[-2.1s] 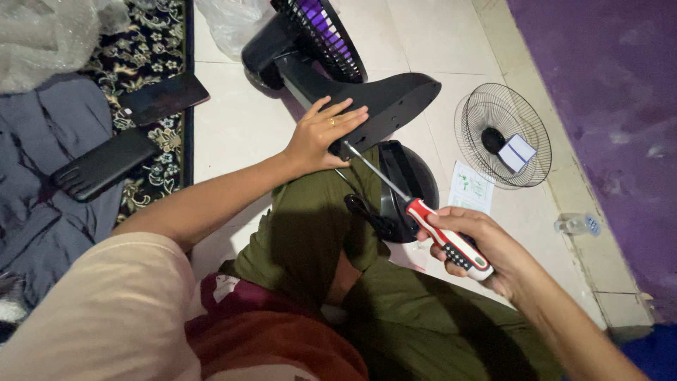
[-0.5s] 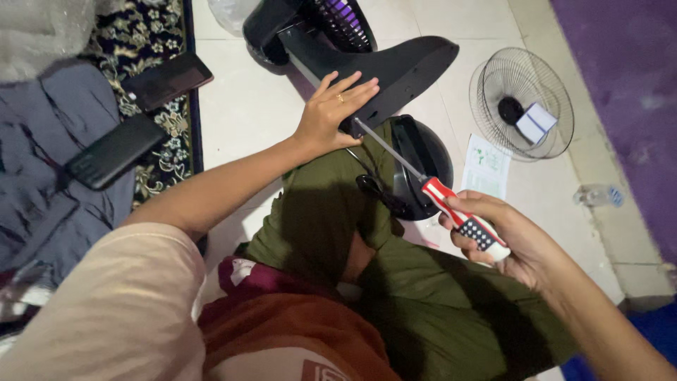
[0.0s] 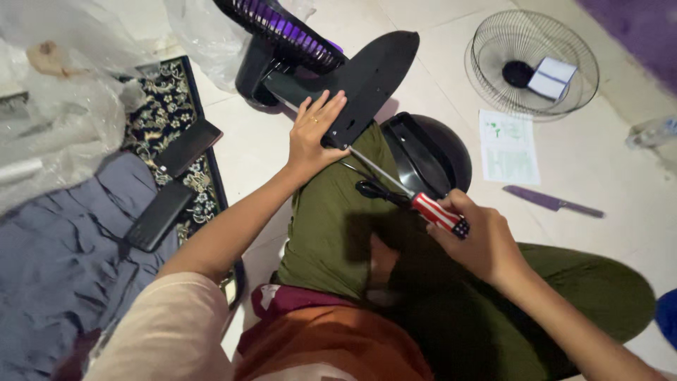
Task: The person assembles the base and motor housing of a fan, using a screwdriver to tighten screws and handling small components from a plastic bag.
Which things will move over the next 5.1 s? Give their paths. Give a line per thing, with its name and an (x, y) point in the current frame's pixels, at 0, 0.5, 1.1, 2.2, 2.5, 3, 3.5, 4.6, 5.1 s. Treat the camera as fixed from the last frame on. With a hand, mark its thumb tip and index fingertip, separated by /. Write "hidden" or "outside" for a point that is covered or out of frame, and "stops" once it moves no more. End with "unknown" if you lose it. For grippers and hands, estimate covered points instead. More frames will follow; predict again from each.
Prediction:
screwdriver with flag-pattern handle: (421, 203) (421, 207) (422, 191) (563, 176) (492, 199) (504, 197) stops
black fan body with purple blades: (307, 87) (304, 93) (303, 92) (328, 90) stops
small clear plastic screw bag: (467, 216) (467, 216) (467, 216) (467, 216) (471, 210) (477, 202) (498, 161) (504, 169) (586, 94)
left hand: (348, 151)/(344, 99) (343, 152)/(340, 102) (345, 154)/(340, 105) (440, 115)/(436, 113) (458, 214)/(460, 213) (472, 199)/(470, 199) (479, 167)/(480, 166) (500, 165)/(500, 168) (560, 83)/(564, 95)
right hand: (431, 228)/(443, 212) (422, 231)/(433, 212) (427, 216)/(435, 202) (539, 190)/(556, 183) (481, 208)/(490, 202) (494, 181)/(502, 182) (522, 167)/(515, 167) (513, 175)/(508, 179) (617, 107)/(619, 100)

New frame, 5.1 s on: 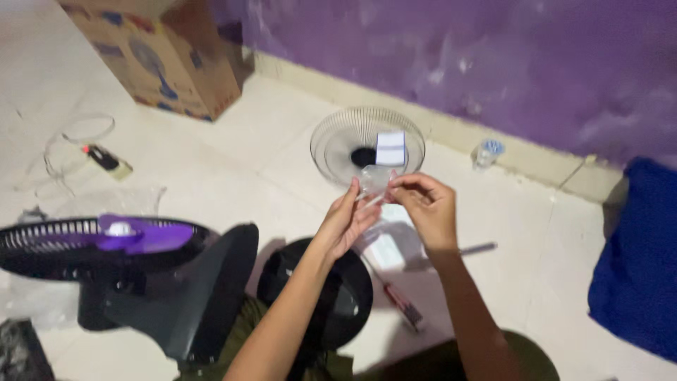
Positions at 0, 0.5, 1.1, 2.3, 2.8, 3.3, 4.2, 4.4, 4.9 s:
small clear plastic screw bag: (376, 184) (399, 153) (416, 175) (383, 206) (369, 204) (368, 212) (366, 219) (368, 218) (366, 229)
left hand: (354, 182)/(369, 184) (365, 155)/(374, 150) (386, 175)/(388, 164) (372, 203)/(378, 200) (358, 203)/(367, 200) (359, 203)/(364, 198) (369, 215)/(367, 212) (369, 216)/(367, 212) (365, 223)/(364, 220)
right hand: (396, 191)/(394, 185) (411, 182)/(400, 156) (413, 196)/(410, 180) (384, 208)/(382, 191) (375, 209)/(376, 195) (374, 210)/(379, 202) (380, 217)/(383, 211) (381, 219)/(385, 213) (380, 229)/(380, 221)

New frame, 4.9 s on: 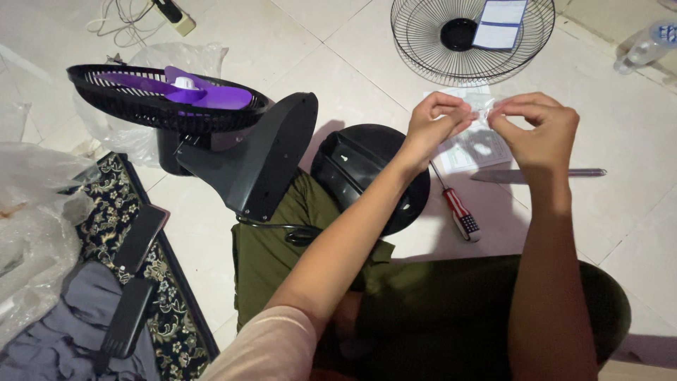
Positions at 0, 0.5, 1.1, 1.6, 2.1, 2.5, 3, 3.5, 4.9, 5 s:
small clear plastic screw bag: (481, 109) (478, 127) (494, 136) (488, 210) stops
left hand: (469, 109)/(466, 106) (473, 123)/(470, 121) (478, 134)/(489, 128) (477, 194)/(476, 187) (444, 146)/(451, 140) (384, 108)/(393, 106) (347, 185)/(355, 186) (454, 272)/(455, 272) (408, 203)/(412, 195) (415, 201)/(416, 193)
right hand: (491, 118)/(494, 107) (481, 130)/(482, 120) (498, 138)/(501, 131) (528, 162)/(521, 169) (388, 198)/(380, 200) (368, 209)/(360, 215) (509, 129)/(513, 131) (490, 137)/(496, 139) (446, 234)/(434, 217) (450, 224)/(442, 210)

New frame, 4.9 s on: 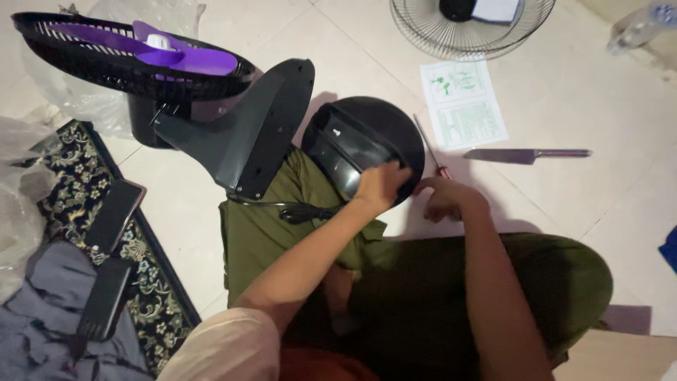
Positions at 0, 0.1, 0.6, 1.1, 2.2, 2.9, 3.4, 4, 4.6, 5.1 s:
screwdriver with flag-pattern handle: (443, 173) (443, 173) (443, 173) (443, 173) (443, 173) (443, 173) (443, 173) (443, 173) (458, 169) (327, 279)
black fan body with purple blades: (193, 131) (193, 131) (193, 131) (193, 131) (193, 131) (193, 131) (193, 131) (193, 131) (193, 131) (172, 147)
round black fan base: (363, 149) (359, 158) (367, 149) (445, 77) (431, 93) (360, 135) (363, 144) (367, 144) (360, 155) (360, 155)
small dark screw: hidden hidden hidden hidden hidden hidden hidden (414, 192) (394, 206) (363, 225)
left hand: (398, 186)/(403, 177) (406, 184)/(407, 175) (409, 204)/(404, 176) (310, 55)/(362, 40) (430, 128)/(420, 101) (403, 182)/(398, 160) (398, 195)/(394, 174) (400, 199)/(396, 176) (284, 148)/(282, 142) (272, 141)/(251, 107)
right hand: (434, 218)/(423, 199) (440, 208)/(431, 193) (460, 178)/(457, 162) (550, 129)/(554, 120) (491, 145)/(484, 147) (420, 202)/(418, 192) (414, 199)/(418, 192) (417, 197)/(421, 192) (464, 179)/(472, 185) (387, 296)/(390, 266)

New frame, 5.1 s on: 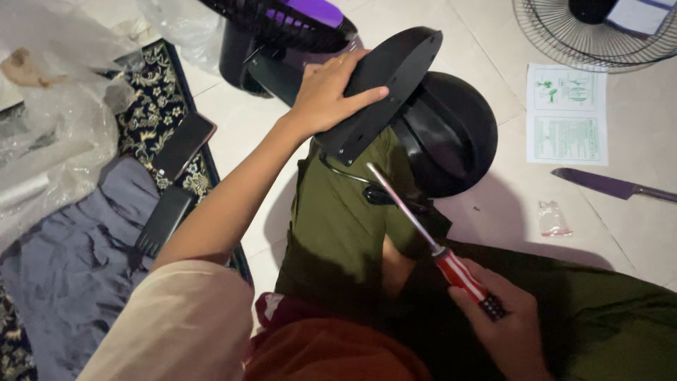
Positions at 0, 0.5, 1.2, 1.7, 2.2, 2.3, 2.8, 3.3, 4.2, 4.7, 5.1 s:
screwdriver with flag-pattern handle: (447, 261) (423, 243) (422, 243) (437, 236) (430, 238) (430, 237) (429, 232) (434, 230) (407, 240) (435, 232) (426, 238)
left hand: (381, 98)/(364, 55) (386, 106)/(368, 55) (386, 108)/(369, 56) (390, 104)/(370, 56) (391, 105)/(372, 57) (392, 105)/(373, 57) (394, 99)/(373, 56) (385, 217)/(409, 196) (372, 103)/(353, 66) (382, 123)/(358, 62) (380, 122)/(356, 63)
right hand: (455, 290)/(465, 261) (429, 267)/(437, 239) (430, 269)/(438, 239) (450, 251)/(450, 251) (434, 269)/(443, 239) (438, 266)/(444, 238) (448, 265)/(439, 238) (459, 268)/(461, 246) (433, 299)/(424, 249) (478, 248)/(452, 273) (448, 286)/(450, 248)

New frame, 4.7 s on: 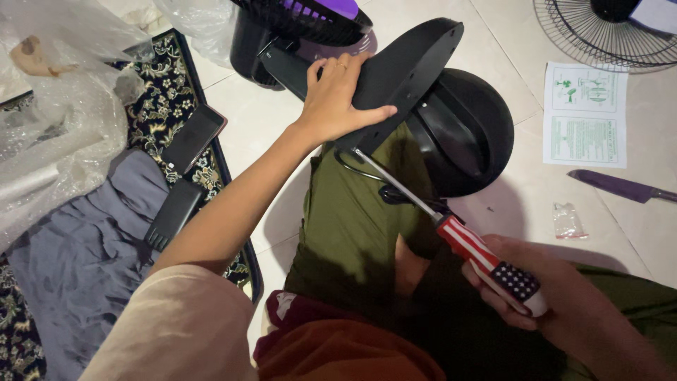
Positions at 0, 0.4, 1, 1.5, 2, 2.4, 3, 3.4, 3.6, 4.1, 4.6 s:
screwdriver with flag-pattern handle: (451, 228) (443, 233) (446, 231) (443, 237) (448, 227) (437, 230) (447, 229) (498, 243) (494, 247) (474, 246) (446, 228)
black fan body with purple blades: (291, 67) (292, 69) (291, 69) (291, 71) (292, 70) (293, 65) (320, 67) (311, 68) (308, 67) (315, 70) (317, 65)
left hand: (392, 117)/(366, 54) (390, 116)/(365, 56) (389, 116)/(363, 56) (390, 117)/(364, 56) (389, 115)/(363, 57) (384, 104)/(363, 47) (354, 161)/(358, 149) (349, 142)/(353, 136) (351, 144)/(356, 140) (356, 166)/(368, 146) (355, 163)/(366, 154)
right hand: (493, 242)/(466, 268) (464, 281)/(466, 243) (466, 274)/(475, 243) (450, 268)/(456, 251) (455, 221)/(445, 244) (434, 254)/(443, 230) (434, 257)/(453, 227) (512, 267)/(506, 238) (504, 265)/(502, 241) (479, 258)/(482, 233) (436, 213)/(431, 218)

